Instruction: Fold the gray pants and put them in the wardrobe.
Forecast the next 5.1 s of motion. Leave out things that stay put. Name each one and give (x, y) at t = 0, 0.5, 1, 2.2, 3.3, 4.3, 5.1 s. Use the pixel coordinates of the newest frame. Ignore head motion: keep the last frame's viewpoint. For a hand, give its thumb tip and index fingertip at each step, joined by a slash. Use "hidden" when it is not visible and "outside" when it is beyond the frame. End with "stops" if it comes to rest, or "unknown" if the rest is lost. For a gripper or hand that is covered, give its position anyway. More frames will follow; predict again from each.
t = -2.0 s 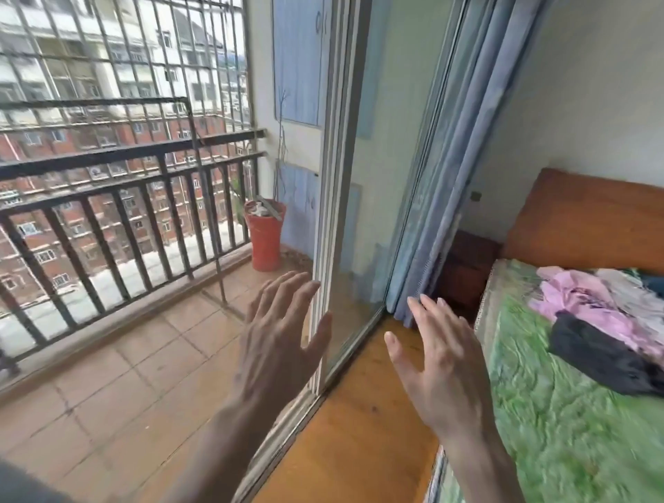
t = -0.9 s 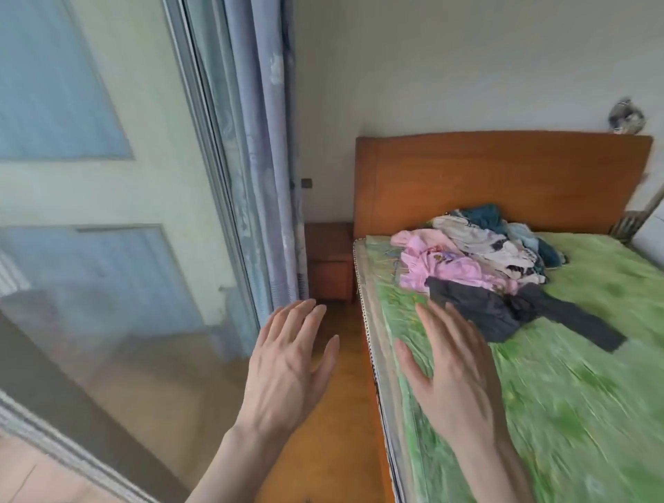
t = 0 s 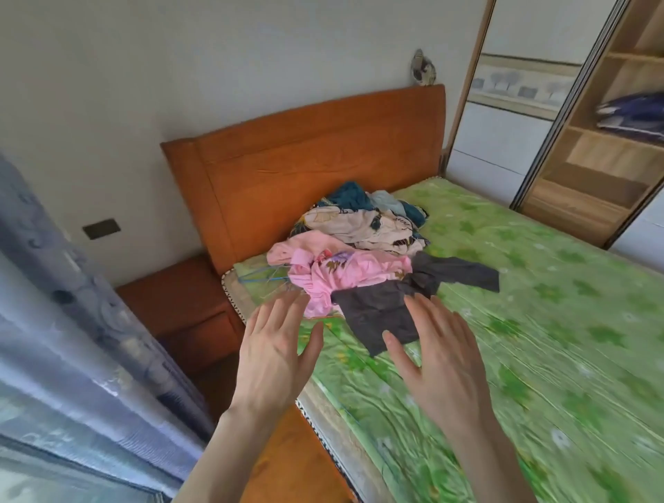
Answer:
gray pants: (405, 296) (405, 296) (405, 296) (402, 293) (470, 276) (568, 241) (547, 229)
left hand: (316, 324)/(305, 301) (327, 274)/(323, 263) (334, 284)/(334, 274) (354, 292)/(353, 294) (416, 210)/(424, 206) (522, 94)/(527, 95) (545, 82)/(539, 83)
right hand: (388, 334)/(409, 302) (368, 287)/(385, 279) (358, 296)/(372, 289) (399, 326)/(403, 325) (535, 278)/(539, 264) outside outside

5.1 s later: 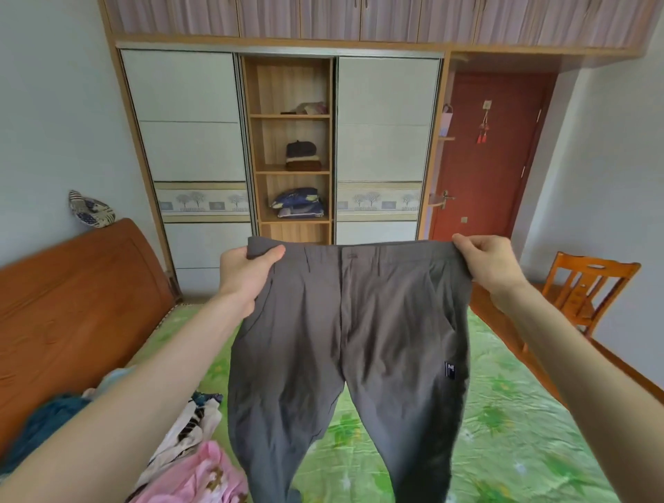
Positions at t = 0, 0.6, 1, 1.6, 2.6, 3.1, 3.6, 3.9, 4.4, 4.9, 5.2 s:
gray pants: (348, 353) (350, 384) (348, 386) (359, 409) (348, 254) (362, 233) (354, 414) (352, 467) outside outside outside
left hand: (285, 249)/(278, 249) (343, 278)/(345, 305) (326, 290)/(333, 293) (319, 301)/(322, 290) (331, 120)/(326, 129) (337, 164)/(334, 172) (336, 413)/(331, 425) outside outside outside outside
right hand: (454, 233)/(460, 261) (373, 273)/(359, 303) (387, 286)/(376, 279) (373, 295)/(374, 278) (380, 130)/(386, 133) (388, 165)/(397, 170) (400, 445)/(397, 429) outside outside outside outside

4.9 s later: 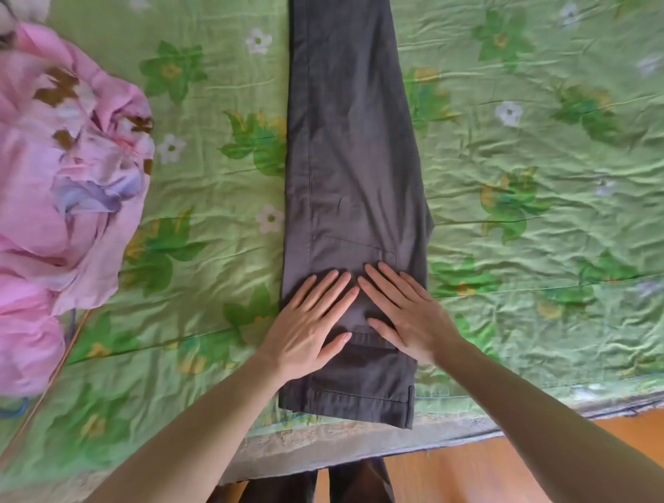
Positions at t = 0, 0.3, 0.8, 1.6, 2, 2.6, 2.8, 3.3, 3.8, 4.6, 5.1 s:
gray pants: (355, 197) (355, 197) (355, 197) (355, 190) (356, 188) (356, 184) (356, 184) (355, 196) (350, 188) (349, 172) (349, 172)
left hand: (348, 330)/(352, 285) (331, 326)/(349, 291) (281, 347)/(333, 323) (300, 289)/(300, 302) (298, 287)/(310, 267) (312, 314)/(333, 263) (312, 303)/(336, 256) (315, 327)/(331, 290) (299, 234)/(298, 257) (344, 265)/(335, 213) (317, 259)/(324, 208)
right hand: (371, 318)/(365, 277) (378, 333)/(363, 290) (408, 369)/(365, 335) (412, 287)/(423, 308) (407, 275)/(426, 251) (389, 319)/(384, 259) (407, 304)/(389, 263) (415, 332)/(407, 301) (403, 241)/(414, 236) (365, 265)/(388, 209) (384, 268)/(379, 220)

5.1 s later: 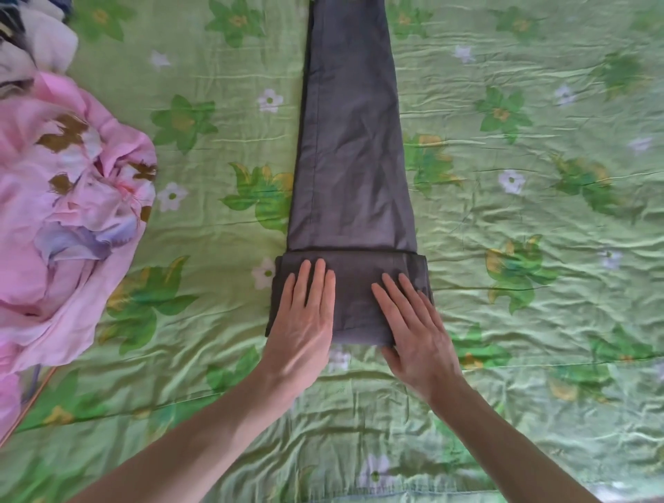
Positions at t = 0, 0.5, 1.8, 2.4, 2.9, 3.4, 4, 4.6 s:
gray pants: (353, 228) (354, 267) (353, 236) (355, 266) (358, 281) (353, 265) (351, 263) (352, 298)
left hand: (314, 320)/(325, 267) (306, 381)/(324, 341) (328, 343)/(327, 266) (321, 339)/(323, 320) (307, 285)/(296, 273) (327, 303)/(324, 269) (312, 346)/(321, 273) (304, 337)/(309, 319)
right hand: (385, 335)/(382, 283) (424, 386)/(426, 342) (369, 310)/(392, 259) (413, 368)/(407, 312) (427, 313)/(438, 320) (400, 297)/(404, 265) (364, 334)/(391, 268) (407, 350)/(406, 300)

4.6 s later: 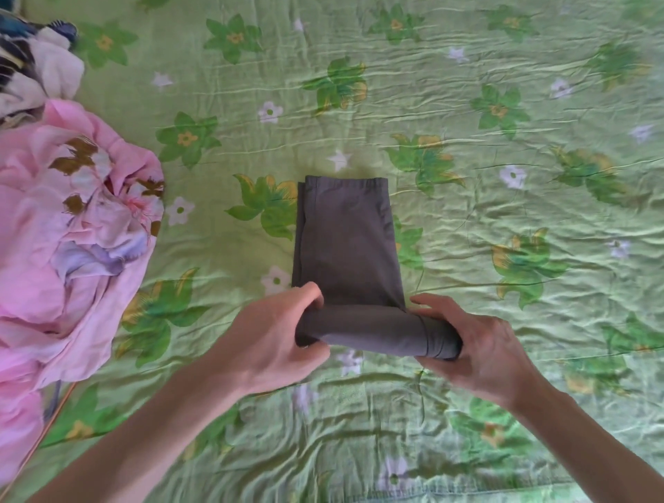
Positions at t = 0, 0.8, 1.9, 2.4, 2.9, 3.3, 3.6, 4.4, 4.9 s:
gray pants: (361, 301) (355, 264) (352, 290) (354, 285) (349, 269) (349, 269) (349, 269) (354, 284) (465, 240)
left hand: (316, 341)/(320, 323) (299, 255)/(278, 251) (312, 325)/(311, 285) (302, 274)/(280, 268) (336, 268)/(327, 234) (335, 266)/(328, 232) (325, 260)/(294, 229) (326, 267)/(302, 258) (422, 215)/(339, 175)
right hand: (419, 350)/(414, 299) (411, 251)/(435, 225) (396, 338)/(394, 284) (393, 281)/(422, 249) (351, 270)/(359, 230) (352, 267)/(359, 231) (372, 251)/(399, 218) (380, 279)/(405, 250) (622, 211)/(619, 160)

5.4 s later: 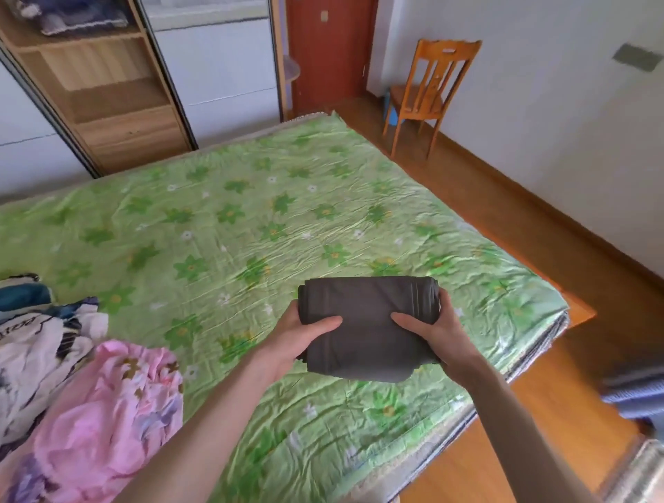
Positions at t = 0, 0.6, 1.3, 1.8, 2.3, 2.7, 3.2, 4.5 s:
gray pants: (368, 327) (597, 339) outside outside outside outside outside (493, 11)
left hand: (341, 319)/(324, 303) (582, 321)/(537, 293) outside outside outside outside (663, 49)/(643, 56) outside
right hand: (393, 318)/(413, 291) outside outside outside outside outside outside outside

